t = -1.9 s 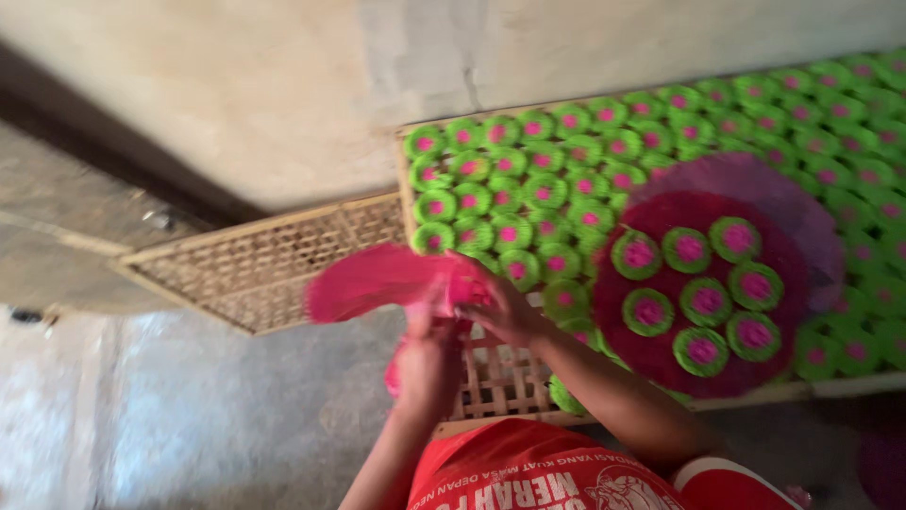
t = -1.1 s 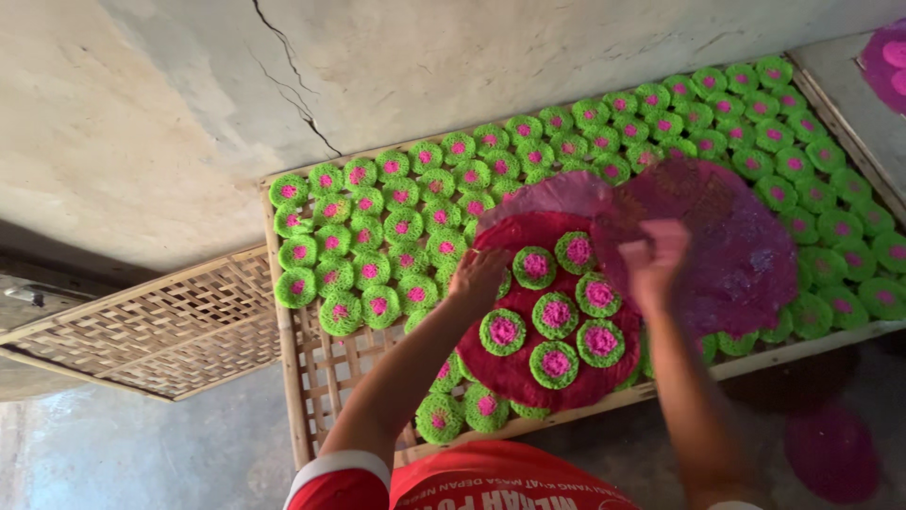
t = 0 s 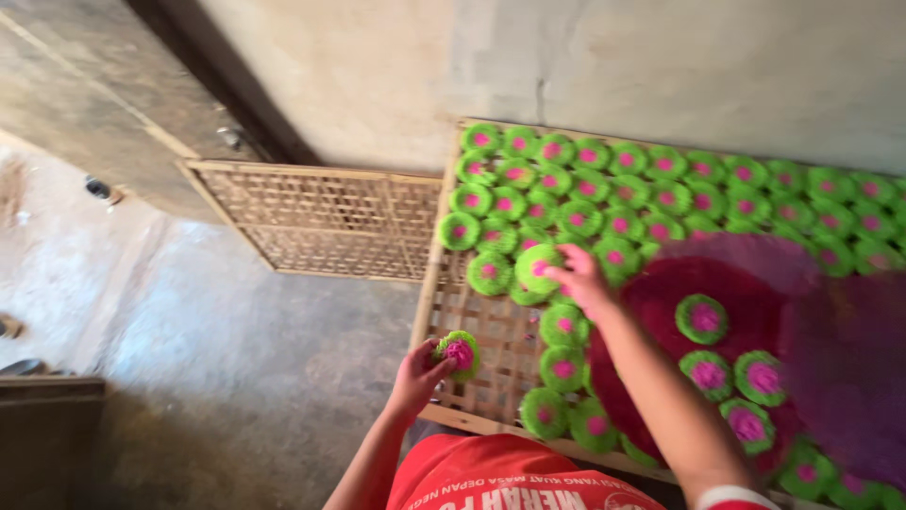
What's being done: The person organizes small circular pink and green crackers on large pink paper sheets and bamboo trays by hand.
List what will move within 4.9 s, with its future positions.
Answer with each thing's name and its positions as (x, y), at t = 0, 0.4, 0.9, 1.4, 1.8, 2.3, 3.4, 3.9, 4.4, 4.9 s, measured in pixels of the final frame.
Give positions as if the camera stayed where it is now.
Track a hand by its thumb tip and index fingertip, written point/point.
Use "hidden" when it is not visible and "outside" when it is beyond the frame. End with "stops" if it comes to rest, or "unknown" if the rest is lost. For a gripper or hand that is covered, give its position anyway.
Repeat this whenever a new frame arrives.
green cracker with pink center: (457, 354) (399, 351) (512, 327) (543, 330) stops
green cracker with pink center: (539, 268) (473, 267) stops
green cracker with pink center: (651, 369) (651, 369) (651, 369) (651, 369) (658, 370) (530, 368) (543, 368) stops
green cracker with pink center: (700, 426) (700, 426) (700, 426) (700, 426) (700, 426) (700, 426) (710, 417) (534, 410) stops
green cracker with pink center: (701, 319) (701, 319) (701, 319) (701, 319) (701, 319) (701, 319) (701, 319) (701, 319) (715, 304) (663, 281)
left hand: (453, 362)/(452, 347) (406, 360)/(404, 348) (466, 356)/(468, 323) (438, 361)/(443, 341) (450, 364)/(456, 346) (459, 368)/(463, 352) (478, 372)/(482, 356) (480, 374)/(484, 359) (479, 375)/(483, 359) (456, 382)/(457, 363)
right hand: (551, 271)/(558, 250) (479, 267)/(480, 244) (521, 325)/(518, 318) (603, 349)/(621, 332) (659, 378)/(674, 369) (526, 387)/(534, 366) (702, 411)/(716, 414) (529, 431)/(535, 406) (704, 326)/(721, 316) (667, 285)/(671, 274)

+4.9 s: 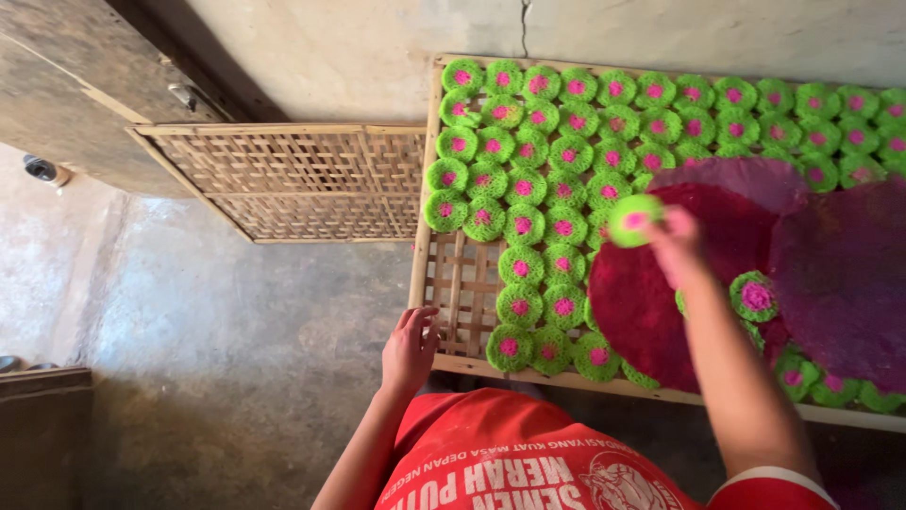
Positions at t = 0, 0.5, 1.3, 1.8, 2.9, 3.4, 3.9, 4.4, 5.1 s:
round pink sheet with faded print: (849, 283) (849, 283) (849, 283) (849, 283) (849, 283) (849, 283) (849, 283) (849, 283) (683, 324)
green cracker with pink center: (636, 221) (485, 263) stops
green cracker with pink center: (696, 303) (696, 303) (722, 291) (477, 242) (450, 255) stops
green cracker with pink center: (736, 347) (736, 347) (736, 347) (736, 347) (768, 354) (496, 317) (487, 307) stops
green cracker with pink center: (755, 296) (755, 296) (755, 296) (755, 296) (755, 296) (755, 296) (755, 296) (763, 296) (568, 274)
left hand: (435, 329)/(435, 311) (424, 320)/(425, 305) (454, 310)/(456, 295) (405, 315)/(406, 301) (470, 300)/(475, 286) (428, 310)/(432, 294) (424, 310)/(426, 297) (480, 309)/(470, 295) (443, 294)/(438, 281)
right hand: (639, 225)/(643, 215) (493, 259)/(495, 236) (733, 282)/(738, 284) (490, 245)/(494, 236) (790, 359)/(799, 357) (510, 317)/(516, 298) (639, 282)/(659, 271) (767, 303)/(775, 307) (582, 281)/(591, 273)

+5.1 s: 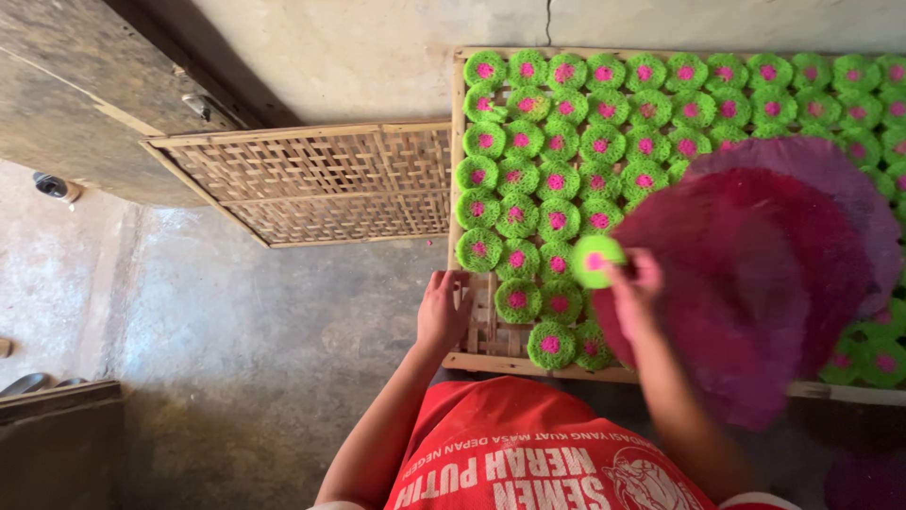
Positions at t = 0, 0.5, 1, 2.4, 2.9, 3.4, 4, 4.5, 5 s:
round pink sheet with faded print: (722, 305) (608, 294) (600, 302) (716, 267) outside outside stops
green cracker with pink center: (596, 262) (472, 296) (512, 300) stops
left hand: (471, 292)/(465, 279) (462, 298)/(453, 281) (466, 290)/(463, 273) (513, 281)/(510, 265) (588, 292)/(588, 273) (812, 290)/(815, 274) (812, 331)/(814, 314) (802, 317)/(804, 303) (770, 347)/(769, 335)
right hand: (610, 269)/(619, 259) (486, 295)/(486, 278) (691, 295)/(719, 292) (819, 236)/(832, 222) outside unknown

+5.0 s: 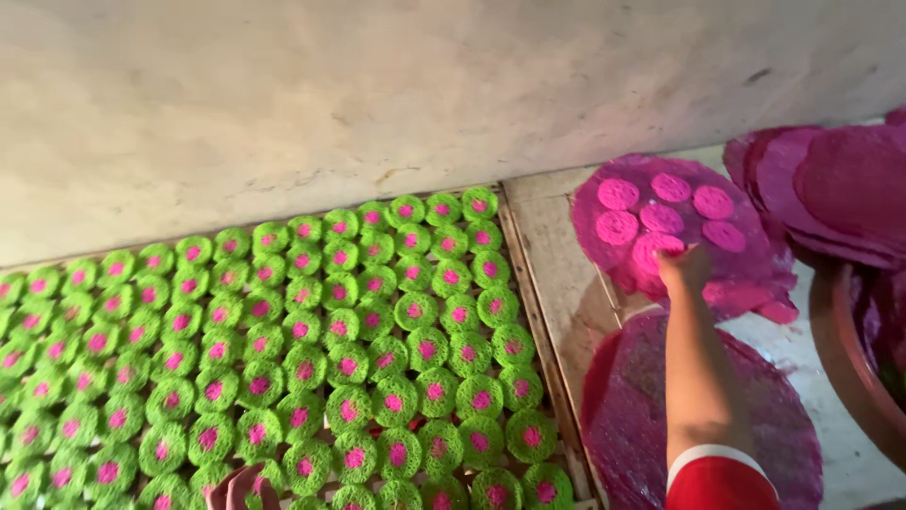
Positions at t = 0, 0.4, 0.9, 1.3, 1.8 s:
round pink cracker: (557, 307) (401, 364) outside outside outside
round pink cracker: (654, 252) (406, 364) outside outside outside
left hand: (264, 473)/(256, 462) (302, 447)/(301, 417) outside outside outside
right hand: (655, 245)/(679, 250) (454, 340)/(454, 320) outside outside outside

